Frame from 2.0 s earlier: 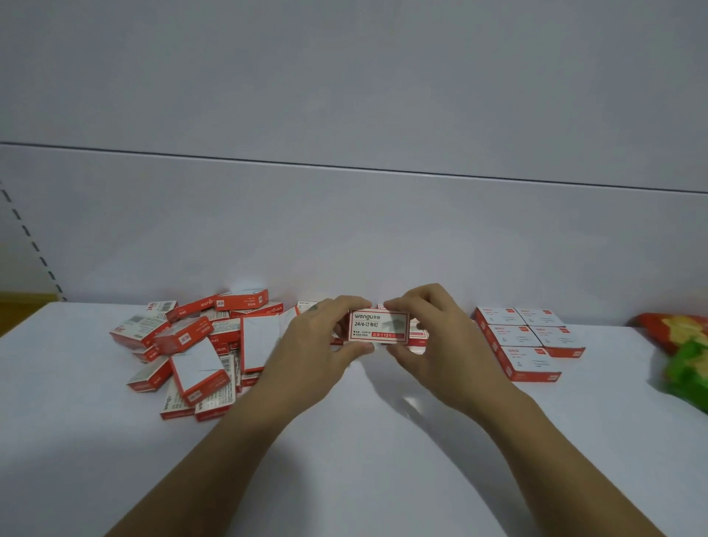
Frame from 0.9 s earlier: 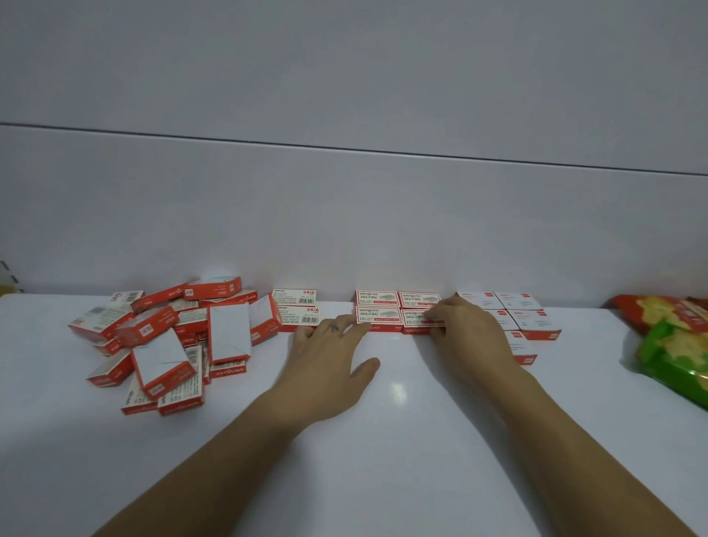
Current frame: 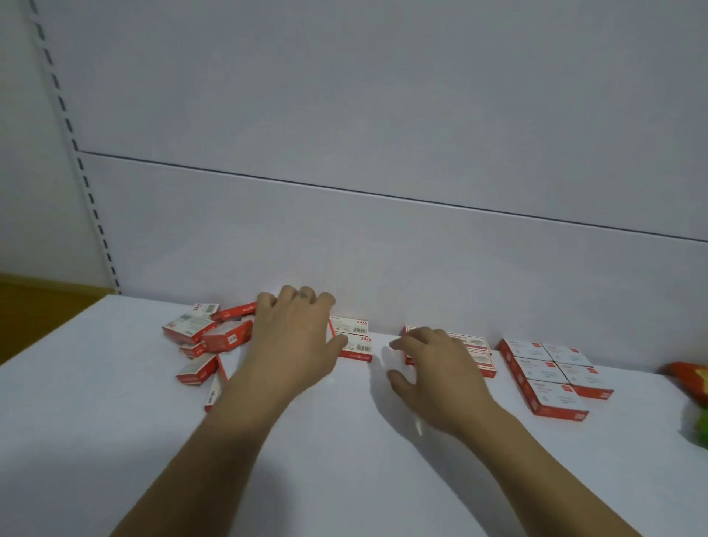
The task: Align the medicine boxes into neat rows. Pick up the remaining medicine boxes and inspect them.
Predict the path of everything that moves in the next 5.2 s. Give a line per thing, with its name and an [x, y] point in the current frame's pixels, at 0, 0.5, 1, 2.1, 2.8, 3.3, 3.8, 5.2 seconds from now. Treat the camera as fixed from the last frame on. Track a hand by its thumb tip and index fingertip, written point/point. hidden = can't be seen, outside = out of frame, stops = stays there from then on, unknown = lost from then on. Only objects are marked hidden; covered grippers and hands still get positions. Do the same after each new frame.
white-topped red medicine box: [301, 348] [304, 345] [386, 355] [393, 351] [405, 350] [408, 349] [412, 344] [623, 402]
left hand: [352, 325]/[336, 289] [315, 366]/[309, 304] [408, 381]/[380, 339] [390, 358]/[383, 341] [403, 375]/[398, 333] [394, 347]/[403, 304] [417, 373]/[415, 326] [568, 412]/[561, 383]
right hand: [387, 362]/[388, 335] [375, 382]/[374, 352] [397, 362]/[392, 356] [413, 351]/[405, 339] [423, 360]/[415, 331] [415, 357]/[416, 341] [431, 346]/[414, 324] [618, 419]/[608, 375]

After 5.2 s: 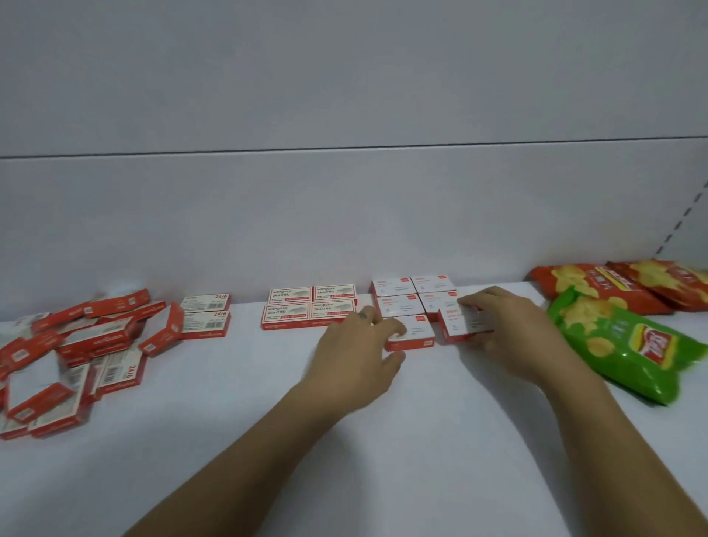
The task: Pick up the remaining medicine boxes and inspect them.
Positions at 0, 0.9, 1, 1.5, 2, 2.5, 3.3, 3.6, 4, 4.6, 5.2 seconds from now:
red and cream printed medicine box: [205, 323] [205, 323] [205, 323] [213, 327] [247, 354] [305, 350] [309, 331] [316, 338] [312, 327] [312, 331] [319, 321]
left hand: [406, 345]/[406, 316] [325, 329]/[318, 307] [276, 334]/[268, 312] [240, 340]/[221, 312] [262, 364]/[246, 319] [327, 363]/[317, 325] [317, 348]/[305, 312] [334, 356]/[316, 317] [319, 349]/[299, 314] [295, 322]/[291, 300] [316, 348]/[309, 306]
right hand: [464, 338]/[458, 297] [367, 346]/[361, 291] [341, 349]/[335, 294] [291, 361]/[279, 312] [297, 371]/[291, 326] [315, 338]/[306, 314] [309, 327]/[313, 304] [303, 331]/[295, 325] [335, 313]/[318, 308] [308, 353]/[300, 317] [338, 310]/[337, 303]

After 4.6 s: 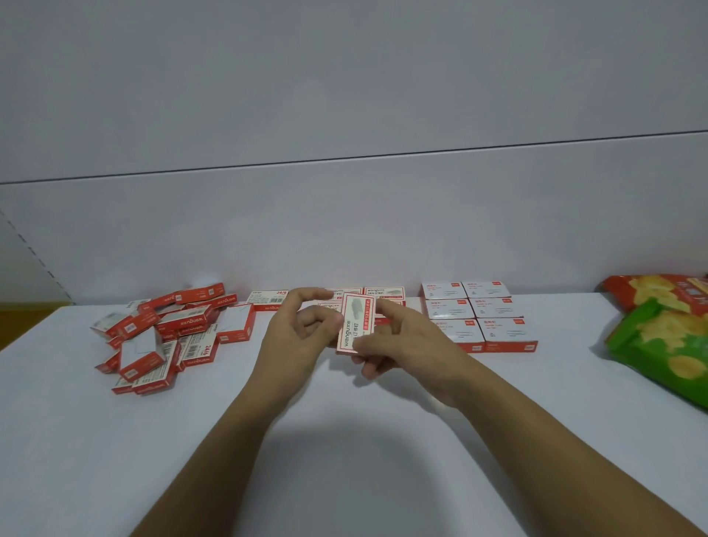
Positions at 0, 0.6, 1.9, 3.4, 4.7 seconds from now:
red and cream printed medicine box: [356, 323] [364, 315] [332, 337] [331, 329] hidden
left hand: [342, 314]/[339, 294] [360, 340]/[354, 299] [331, 339]/[324, 311] [324, 332]/[314, 315] [251, 330]/[236, 321]
right hand: [352, 343]/[347, 310] [383, 307]/[382, 301] [368, 340]/[361, 313] [334, 364]/[338, 323] [287, 367]/[288, 318]

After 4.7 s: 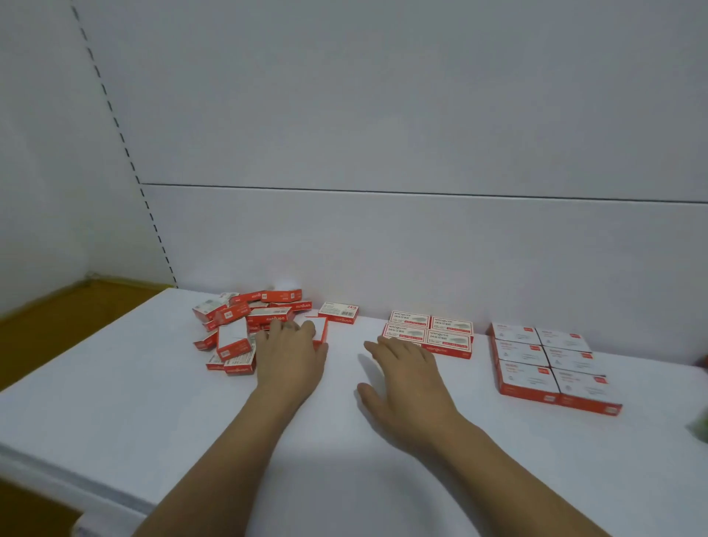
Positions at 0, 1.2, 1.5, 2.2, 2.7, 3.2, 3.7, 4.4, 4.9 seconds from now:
white-topped red medicine box: [313, 330] [477, 324] [466, 342] [471, 354] [476, 351] [480, 349] [488, 351] [518, 327] [513, 326]
left hand: [325, 337]/[311, 326] [471, 340]/[464, 309] [459, 357]/[450, 339] [451, 355]/[455, 337] [460, 349]/[461, 323] [493, 381]/[483, 326] [478, 368]/[475, 325] [475, 368]/[476, 342] [457, 359]/[455, 333]
right hand: [359, 376]/[364, 332] [485, 328]/[479, 328] [478, 356]/[472, 333] [488, 345]/[474, 331] [486, 367]/[483, 325] [495, 349]/[494, 341] [501, 370]/[488, 329] [536, 336]/[523, 326] [524, 337]/[519, 324]

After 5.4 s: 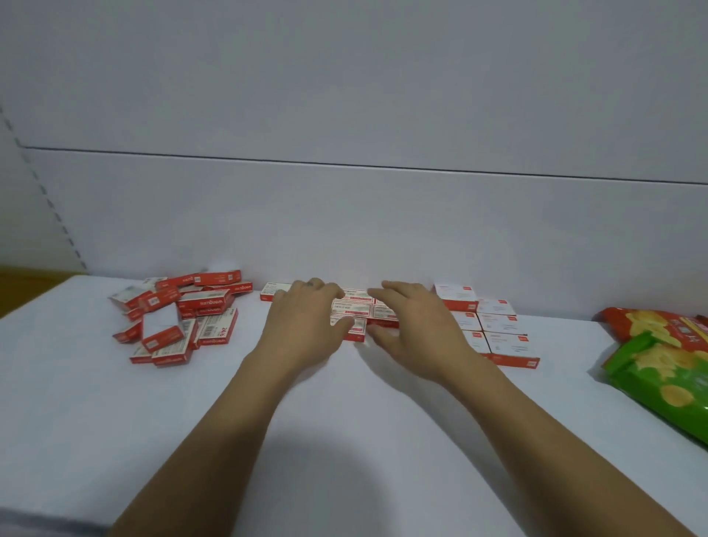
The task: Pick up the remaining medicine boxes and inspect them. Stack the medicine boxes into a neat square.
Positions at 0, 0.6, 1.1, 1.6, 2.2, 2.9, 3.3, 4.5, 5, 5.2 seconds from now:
white-topped red medicine box: [161, 328] [174, 323] [186, 319] [348, 299] [416, 322] [418, 320] [419, 315] [495, 299] stops
left hand: [352, 311]/[342, 286] [189, 316]/[156, 308] [229, 308]/[213, 298] [350, 288]/[343, 283] [411, 326]/[412, 309] [422, 353]/[417, 301] [422, 336]/[410, 298] [426, 352]/[425, 319] [389, 326]/[382, 296] [352, 313]/[342, 291]
right hand: [367, 322]/[369, 284] [296, 368]/[292, 325] [311, 364]/[312, 316] [359, 310]/[353, 294] [431, 317]/[427, 298] [435, 307]/[428, 294] [419, 336]/[421, 294] [500, 303]/[490, 293] [413, 316]/[417, 282] [379, 324]/[380, 286]

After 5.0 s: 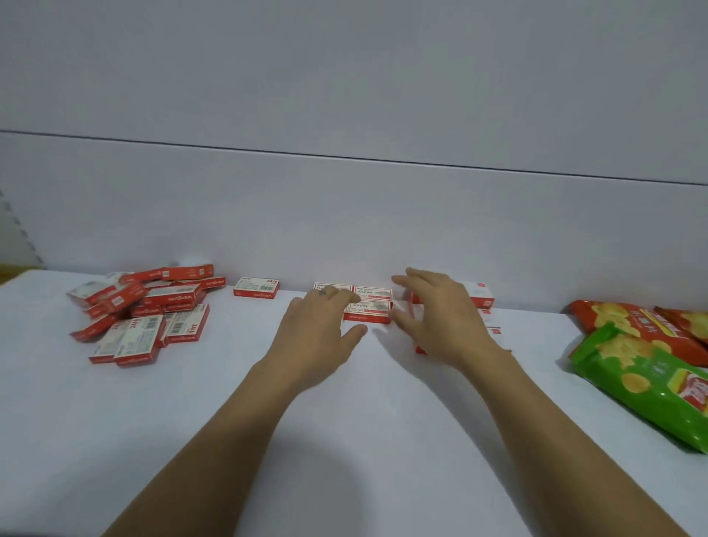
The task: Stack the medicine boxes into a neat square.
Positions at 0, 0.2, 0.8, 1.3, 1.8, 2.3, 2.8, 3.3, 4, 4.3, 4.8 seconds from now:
red and cream printed medicine box: [257, 287] [257, 287] [260, 292] [267, 295] [373, 304] [375, 303] [370, 301] [371, 298] [376, 298] [363, 311] [373, 300]
left hand: [366, 319]/[359, 289] [328, 307]/[318, 285] [278, 300]/[265, 290] [287, 297]/[259, 280] [391, 330]/[364, 274] [370, 325]/[366, 292] [371, 324]/[362, 294] [379, 321]/[366, 294] [373, 310]/[370, 278] [358, 298]/[358, 289] [358, 319]/[360, 281]
right hand: [390, 309]/[394, 275] [355, 317]/[356, 279] [347, 345]/[343, 302] [353, 337]/[353, 301] [371, 305]/[366, 291] [380, 306]/[385, 286] [357, 311]/[372, 283] [374, 297]/[364, 302] [395, 294]/[396, 293] [356, 329]/[355, 304] [390, 309]/[388, 298]

